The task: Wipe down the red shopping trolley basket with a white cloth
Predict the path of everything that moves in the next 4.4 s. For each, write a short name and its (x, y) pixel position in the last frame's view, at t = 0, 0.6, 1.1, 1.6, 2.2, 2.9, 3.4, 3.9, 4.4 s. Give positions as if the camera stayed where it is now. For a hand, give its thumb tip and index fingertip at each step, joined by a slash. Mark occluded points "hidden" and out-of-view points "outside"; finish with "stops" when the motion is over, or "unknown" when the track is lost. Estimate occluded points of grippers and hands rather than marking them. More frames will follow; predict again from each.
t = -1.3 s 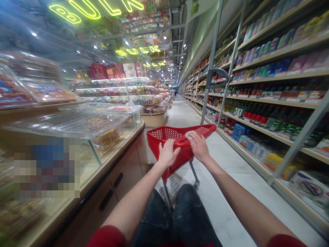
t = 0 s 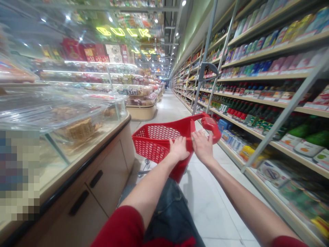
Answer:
red shopping trolley: (172, 143) (176, 147) (179, 146) (181, 146) (178, 146) (178, 143) (178, 142) (177, 144) (177, 145)
white cloth: (195, 135) (187, 137) (177, 140) (158, 143) (144, 145) (200, 157) (199, 156) (194, 156) (183, 154)
left hand: (189, 152)/(186, 138) (171, 156)/(170, 142) (163, 157)/(162, 144) (148, 158)/(147, 145) (138, 162)/(139, 150) (189, 171)/(192, 158) (188, 168)/(191, 156) (181, 166)/(184, 154) (169, 166)/(172, 153)
right hand: (195, 141)/(191, 133) (186, 145)/(182, 139) (176, 147)/(172, 142) (159, 149)/(155, 144) (146, 153)/(140, 149) (204, 166)/(197, 158) (200, 165)/(194, 158) (194, 165)/(188, 158) (184, 163)/(178, 158)

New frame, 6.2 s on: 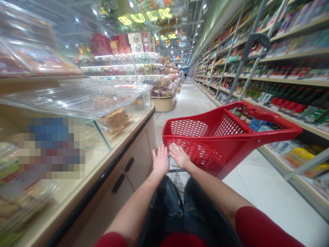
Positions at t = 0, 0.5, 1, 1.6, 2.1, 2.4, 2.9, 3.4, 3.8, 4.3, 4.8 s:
white cloth: (172, 146) (182, 147) (189, 146) (199, 148) (203, 147) (209, 135) (216, 134) (219, 137) (223, 146) (228, 148) (233, 147)
left hand: (166, 160)/(166, 147) (172, 161)/(172, 146) (179, 161)/(179, 146) (192, 162)/(192, 147) (197, 161)/(197, 146) (197, 159)/(198, 144) (202, 157)/(202, 143) (205, 158)/(206, 144) (211, 161)/(214, 147) (216, 161)/(219, 147) (220, 162)/(224, 147)
right hand: (172, 156)/(168, 153) (184, 156)/(178, 152) (191, 156)/(185, 151) (201, 158)/(194, 153) (205, 158)/(198, 152) (211, 149)/(204, 142) (217, 148)/(210, 141) (223, 151)/(215, 142) (225, 159)/(217, 151) (230, 160)/(222, 153) (236, 160)/(226, 152)

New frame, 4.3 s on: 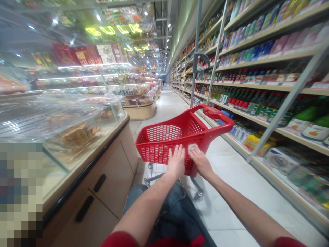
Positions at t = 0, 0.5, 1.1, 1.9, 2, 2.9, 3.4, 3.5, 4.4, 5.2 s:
white cloth: (192, 148) (195, 146) (200, 146) (212, 130) (209, 132) (217, 125) (215, 124) (210, 123) (211, 126) (214, 123)
left hand: (182, 161)/(184, 148) (185, 161)/(187, 147) (190, 160)/(191, 146) (194, 156)/(195, 142) (195, 156)/(197, 142) (179, 154)/(179, 140) (161, 155)/(162, 141) (160, 155)/(161, 142) (165, 154)/(166, 140) (162, 158)/(162, 143)
right hand: (195, 158)/(189, 152) (199, 157)/(191, 151) (202, 156)/(195, 149) (211, 144)/(205, 134) (209, 145)/(204, 135) (218, 139)/(213, 129) (216, 128)/(212, 121) (211, 129)/(207, 122) (212, 130)/(209, 123) (214, 126)/(212, 120)

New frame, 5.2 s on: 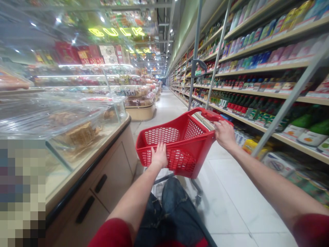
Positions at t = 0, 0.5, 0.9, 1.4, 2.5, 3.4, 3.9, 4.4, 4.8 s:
white cloth: (216, 126) (215, 128) (215, 129) (217, 124) (218, 120) (209, 129) (210, 144) (206, 148) (209, 147)
left hand: (165, 160)/(165, 144) (164, 160)/(164, 144) (165, 160)/(165, 144) (167, 159)/(164, 144) (172, 158)/(171, 144) (182, 163)/(183, 149) (196, 168)/(197, 154) (197, 168)/(198, 154) (196, 164)/(198, 151)
right hand: (216, 130)/(214, 124) (214, 129)/(211, 123) (215, 131)/(212, 125) (216, 130)/(215, 123) (217, 127)/(214, 122) (209, 140)/(203, 134) (213, 155)/(206, 146) (211, 158)/(203, 151) (212, 157)/(204, 149)

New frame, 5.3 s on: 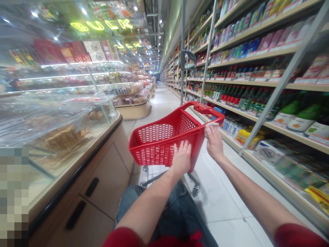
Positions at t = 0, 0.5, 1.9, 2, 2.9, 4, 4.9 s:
white cloth: (210, 127) (205, 130) (165, 149) (161, 147) (139, 155) (164, 150) (179, 140)
left hand: (188, 158)/(190, 144) (186, 158)/(188, 144) (159, 160)/(159, 148) (157, 160)/(157, 149) (132, 172)/(131, 158) (156, 166)/(155, 152) (168, 162)/(168, 148)
right hand: (209, 138)/(205, 128) (210, 135)/(206, 124) (169, 159)/(162, 153) (166, 155)/(159, 149) (141, 165)/(136, 163) (167, 159)/(160, 155) (181, 151)/(175, 144)

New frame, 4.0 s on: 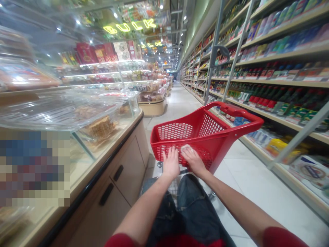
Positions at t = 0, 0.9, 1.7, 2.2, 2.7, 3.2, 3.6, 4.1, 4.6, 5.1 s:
white cloth: (185, 149) (203, 140) (213, 143) (220, 142) (237, 127) (216, 132) (232, 130) (228, 124) (236, 123) (199, 135)
left hand: (177, 164)/(177, 149) (190, 161)/(191, 147) (202, 159)/(205, 145) (209, 157)/(212, 142) (193, 154)/(194, 139) (180, 155)/(181, 140) (173, 155)/(173, 141) (167, 157)/(167, 142) (165, 160)/(166, 146) (171, 162)/(170, 147)
right hand: (188, 158)/(181, 153) (205, 152)/(198, 145) (215, 154)/(208, 146) (222, 152)/(215, 143) (242, 132)/(236, 124) (220, 137)/(213, 130) (240, 128)/(235, 119) (230, 132)/(223, 125) (236, 131)/(231, 123) (203, 140)/(196, 134)

